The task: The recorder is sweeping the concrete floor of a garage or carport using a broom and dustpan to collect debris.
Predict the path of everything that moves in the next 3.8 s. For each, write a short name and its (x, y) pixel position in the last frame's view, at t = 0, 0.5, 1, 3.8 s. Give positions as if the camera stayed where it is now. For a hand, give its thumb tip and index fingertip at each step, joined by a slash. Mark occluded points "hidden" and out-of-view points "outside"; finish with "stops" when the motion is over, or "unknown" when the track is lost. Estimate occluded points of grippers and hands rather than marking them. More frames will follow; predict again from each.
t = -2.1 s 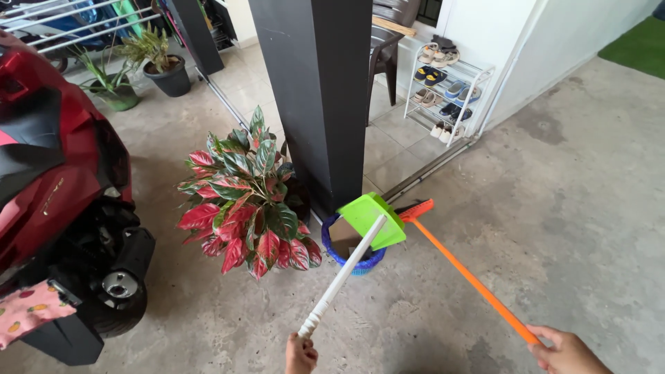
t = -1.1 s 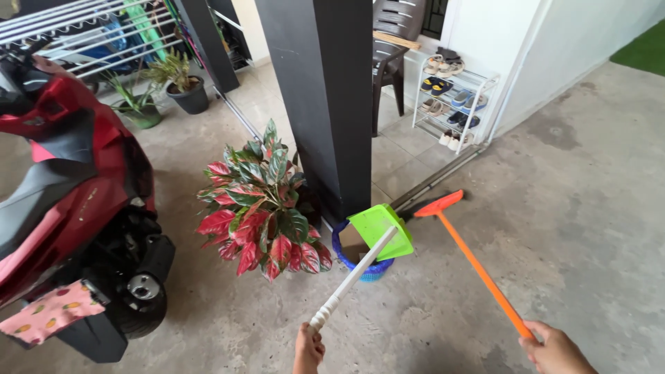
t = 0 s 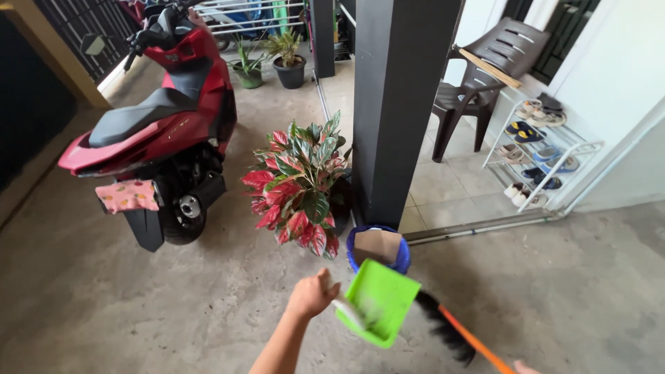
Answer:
green dustpan with white handle: (377, 303) (324, 334) (262, 305) (236, 255)
orange broom with black bristles: hidden hidden (341, 316) (304, 346)
left hand: (339, 286)/(325, 279) (303, 302)/(288, 298) (220, 285)/(205, 282) (231, 237)/(236, 229)

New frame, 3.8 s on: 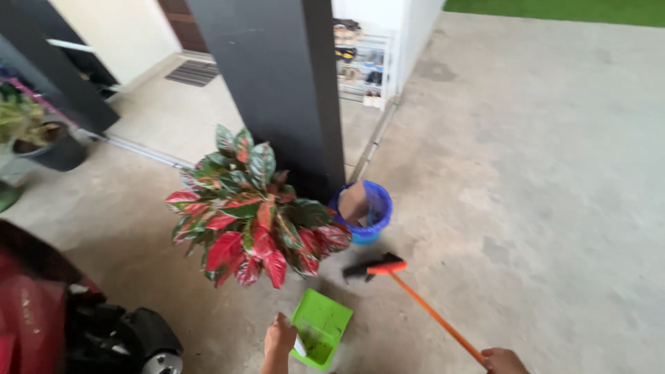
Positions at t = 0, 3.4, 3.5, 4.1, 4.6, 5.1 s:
green dustpan with white handle: (317, 329) (344, 338) (342, 337) (337, 329) (330, 313) (331, 319)
orange broom with black bristles: (428, 309) (411, 359) (398, 367) (395, 360) (410, 330) (423, 296)
left hand: (292, 325)/(283, 316) (324, 324)/(319, 319) (326, 326)/(318, 314) (324, 333)/(317, 320) (319, 322)/(307, 310) (317, 321)/(307, 312)
right hand: (480, 357)/(478, 353) outside outside outside outside/(431, 372) (443, 343)/(441, 334)

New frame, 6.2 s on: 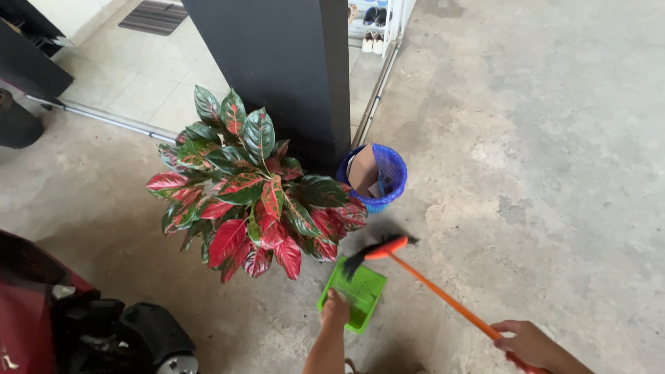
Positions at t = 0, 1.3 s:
green dustpan with white handle: (353, 295) (302, 306)
orange broom with black bristles: (439, 292) (371, 300)
left hand: (345, 299)/(330, 290) (292, 317)/(276, 313)
right hand: (495, 344)/(487, 334) (397, 344)/(393, 331)

